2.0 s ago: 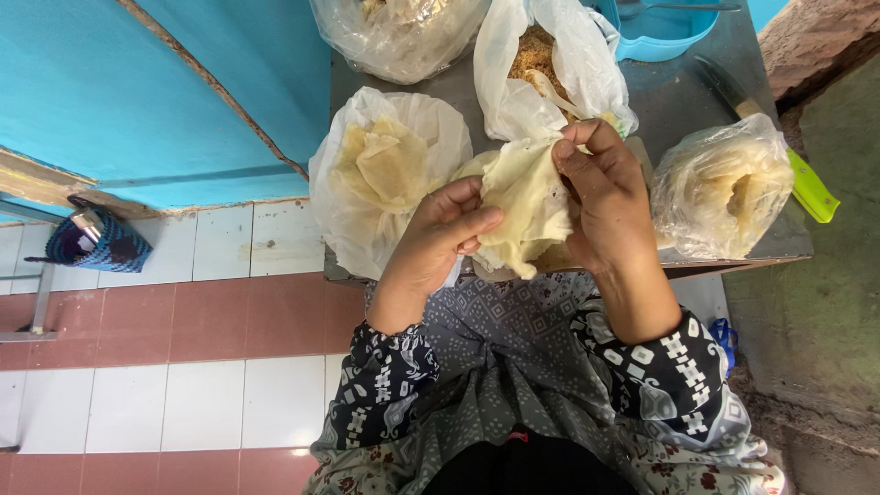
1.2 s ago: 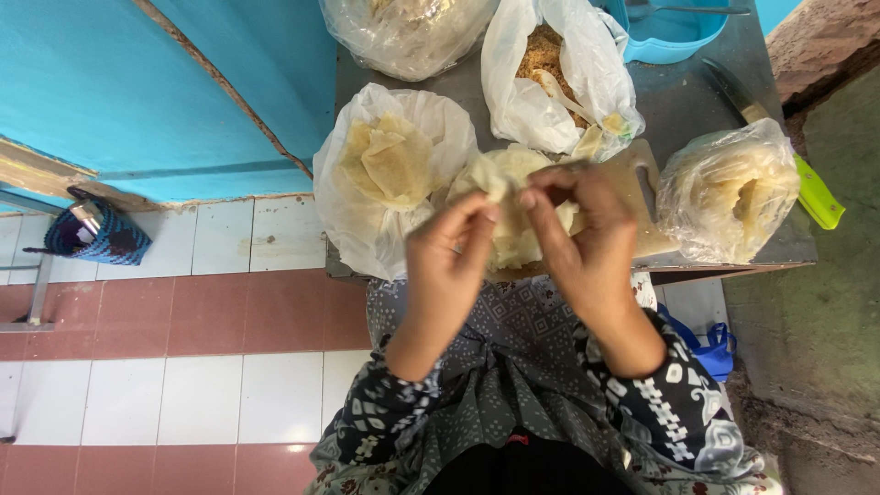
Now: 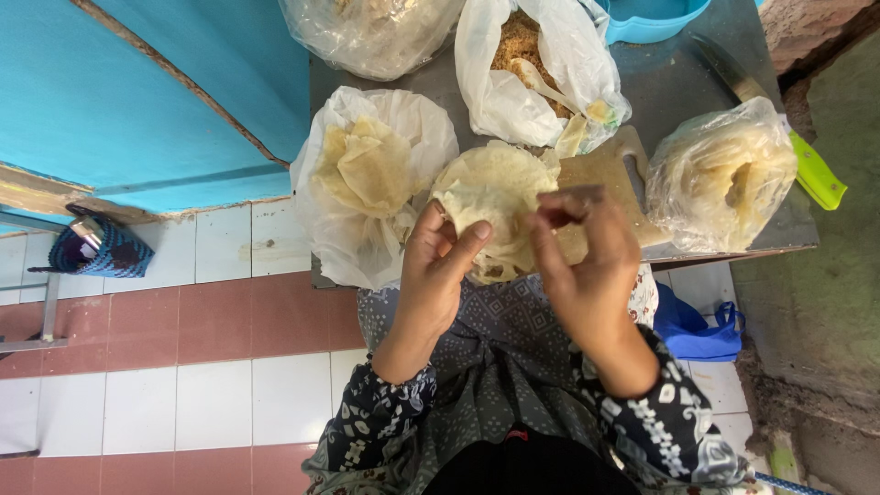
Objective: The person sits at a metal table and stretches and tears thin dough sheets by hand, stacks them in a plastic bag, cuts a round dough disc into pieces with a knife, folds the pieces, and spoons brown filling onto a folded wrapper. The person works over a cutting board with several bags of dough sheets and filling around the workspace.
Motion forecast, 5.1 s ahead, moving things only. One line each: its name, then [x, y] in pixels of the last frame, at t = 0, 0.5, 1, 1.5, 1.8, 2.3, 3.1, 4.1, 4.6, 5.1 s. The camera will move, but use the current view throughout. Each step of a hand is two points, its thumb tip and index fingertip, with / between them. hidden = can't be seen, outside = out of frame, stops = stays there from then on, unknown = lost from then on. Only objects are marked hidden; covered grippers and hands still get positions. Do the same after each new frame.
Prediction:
thin pale dough sheet: [492, 231] [487, 225] [490, 257] [469, 251] [499, 245] [511, 257] [510, 242] [586, 203] [488, 180] [483, 196]
torn translucent dough sheet: hidden hidden hidden hidden hidden [484, 241] [466, 231] [312, 229] [306, 247] [361, 244]
left hand: [482, 230]/[477, 198] [480, 238]/[483, 217] [463, 230]/[476, 224] [432, 213]/[439, 207] [440, 209]/[431, 197] [450, 247]/[452, 240] [428, 232]/[435, 221] [261, 235]/[273, 218] [263, 237]/[270, 226] [340, 215]/[328, 208]
right hand: [526, 208]/[539, 198] [539, 219]/[538, 213] [529, 239]/[516, 218] [513, 268]/[500, 237] [528, 247]/[528, 222] [547, 240]/[537, 217] [572, 222]/[565, 198] [650, 197]/[633, 170] [506, 200]/[467, 201] [495, 265]/[470, 236]

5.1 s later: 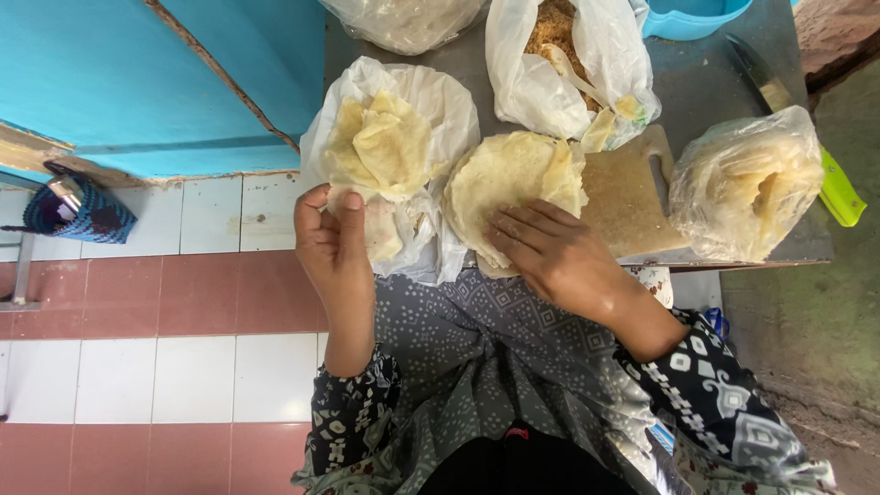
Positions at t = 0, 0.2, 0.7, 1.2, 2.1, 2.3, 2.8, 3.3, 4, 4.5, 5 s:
thin pale dough sheet: [516, 186] [497, 181] [497, 181] [497, 181] [497, 181] [497, 181] [497, 181] [497, 181] [497, 181] [497, 181] hidden
torn translucent dough sheet: [371, 227] [417, 231] [496, 235] [505, 238] [643, 173] stops
round yellowish dough sheet: [390, 142] [390, 142] [390, 142] [390, 142] [390, 142] [387, 137] [436, 117] [518, 211] [505, 212] [517, 246] [517, 213]
left hand: [354, 194]/[340, 186] [390, 217]/[393, 198] [480, 247]/[479, 213] [470, 226]/[465, 217] [488, 430]/[509, 406] [435, 438]/[458, 415] [403, 194]/[396, 181] [470, 183]/[479, 180] [432, 204]/[477, 178] [480, 231]/[464, 172] [506, 187]/[509, 185]
right hand: [510, 258]/[486, 226] [504, 258]/[501, 216] [535, 210]/[527, 204] [512, 224]/[522, 198] [521, 160]/[506, 150] [404, 197]/[392, 181] [466, 85]/[464, 79] [553, 185]/[544, 171] [526, 250]/[533, 232] [546, 249]/[541, 218] [549, 193]/[545, 177]

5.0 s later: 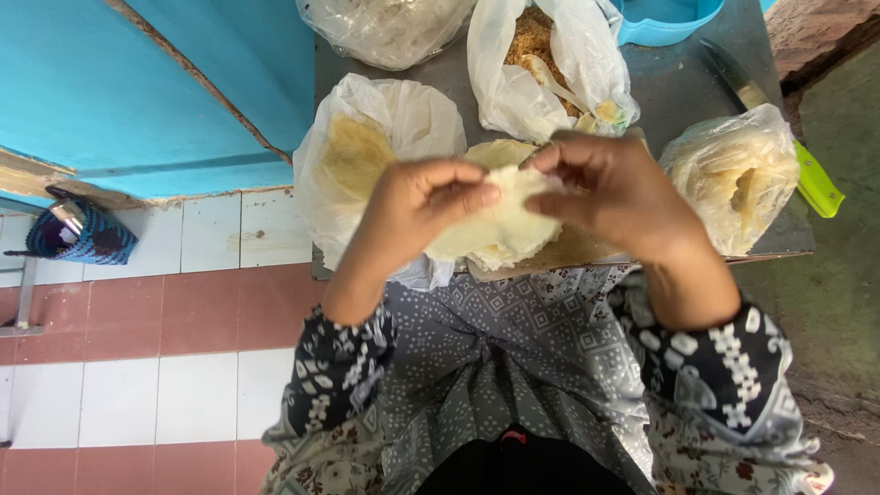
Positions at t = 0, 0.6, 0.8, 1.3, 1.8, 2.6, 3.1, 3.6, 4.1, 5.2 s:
round yellowish dough sheet: [498, 216] [496, 187] [497, 187] [473, 194] [474, 228] stops
round yellowish dough sheet: [355, 157] [355, 157] [355, 157] [355, 157] [360, 153] [493, 149] [488, 198] [513, 200] [486, 194] [524, 223]
left hand: [492, 192]/[494, 190] [465, 239]/[481, 226] [472, 250]/[478, 232] [483, 269]/[481, 222] [369, 182]/[369, 179] [440, 158]/[474, 157] [442, 196]/[459, 168] [445, 204]/[468, 172] [449, 218]/[466, 178] [468, 219]/[484, 202]
right hand: [534, 197]/[529, 182] [535, 242]/[525, 232] [548, 256]/[535, 246] [488, 217]/[465, 185] [454, 180]/[436, 170] [510, 198]/[504, 185] [524, 202]/[519, 180] [578, 162]/[594, 137] [517, 247]/[519, 217] [540, 219]/[535, 186]

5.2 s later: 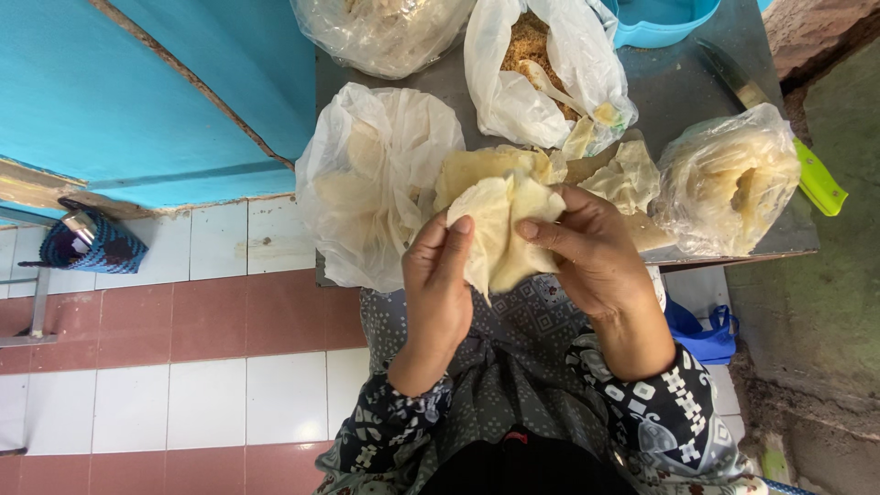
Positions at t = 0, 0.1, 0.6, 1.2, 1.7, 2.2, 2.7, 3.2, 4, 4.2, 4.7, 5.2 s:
round yellowish dough sheet: [520, 228] [524, 241] [647, 186] [518, 222] [499, 201] [500, 193] stops
ragged pale dough sheet: [478, 234] [471, 245] [356, 265] [441, 300] [434, 282] [442, 268] [506, 225] [498, 237] [524, 235] [523, 242] [519, 250] [514, 241]
left hand: [467, 224]/[483, 207] [449, 222]/[463, 206] [282, 218]/[332, 191] [464, 228]/[472, 220] [452, 206]/[442, 187] [442, 186]/[443, 178] [444, 231]/[450, 218] [476, 237]/[478, 221] [506, 247]/[501, 239] [484, 239]/[479, 227] [480, 233]/[479, 222] [474, 238]/[473, 228]
right hand: [538, 222]/[533, 190] [553, 216]/[550, 191] [663, 174]/[657, 159] [533, 180]/[522, 163] [529, 165]/[533, 148] [463, 254]/[457, 234] [552, 186]/[560, 177] [512, 225]/[522, 217] [534, 225]/[532, 216] [542, 232]/[552, 219] [544, 227]/[562, 210] [542, 225]/[552, 204]

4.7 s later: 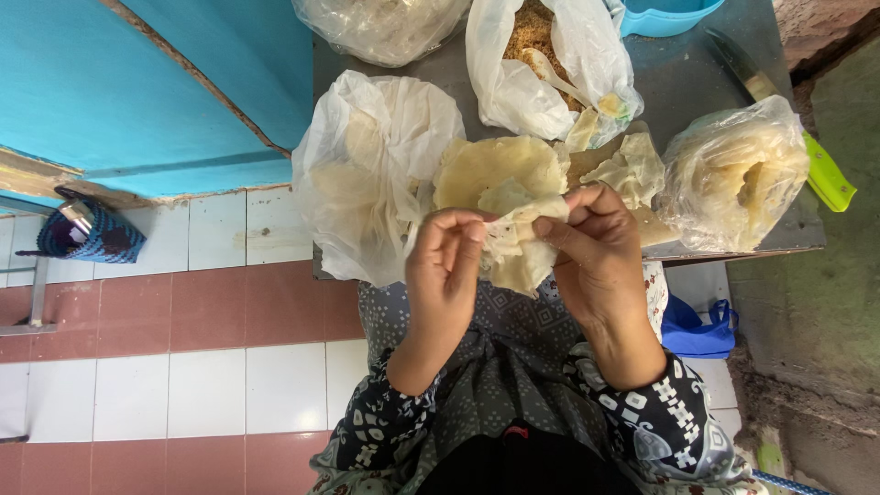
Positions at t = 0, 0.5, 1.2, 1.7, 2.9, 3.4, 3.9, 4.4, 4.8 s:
ragged pale dough sheet: [520, 245] [514, 236] [542, 228] [554, 231] [555, 250] [562, 291] [552, 298] [547, 282] [552, 288]
left hand: [481, 227]/[480, 216] [474, 233]/[473, 222] [421, 223]/[441, 206] [507, 263]/[511, 232] [555, 288]/[561, 266] [590, 325]/[570, 271] [519, 272]/[532, 256] [538, 286]/[536, 261] [539, 295]/[544, 277]
right hand: [546, 221]/[565, 204] [544, 220]/[554, 198] [585, 205]/[592, 179] [626, 186]/[620, 150] [581, 275]/[587, 259] [612, 263]/[603, 258] [589, 283]/[588, 273] [565, 290]/[579, 273] [572, 288]/[580, 275]

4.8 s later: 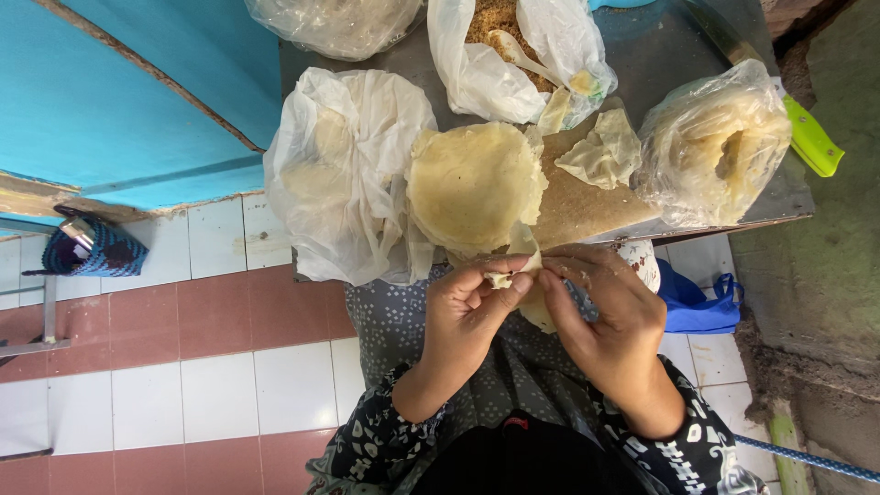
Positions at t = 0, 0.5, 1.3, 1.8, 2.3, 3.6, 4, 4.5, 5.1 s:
ragged pale dough sheet: [529, 275] [514, 310] [574, 297] [536, 257] [533, 273] [519, 260] [530, 267] [525, 276] [537, 275]
left hand: [517, 283]/[523, 265] [479, 284]/[498, 273] [543, 274]/[559, 249] [495, 247]/[511, 236] [487, 243]/[499, 211] [511, 259]/[512, 255] [518, 261]/[521, 256] [520, 263]/[523, 258] [518, 248]/[508, 239]
right hand: [548, 274]/[555, 260] [560, 272]/[550, 234] [612, 259]/[608, 248] [544, 295]/[549, 275] [555, 260]/[555, 248] [534, 255]/[531, 245] [545, 256]/[542, 250] [555, 253]/[548, 249] [567, 247]/[560, 246]

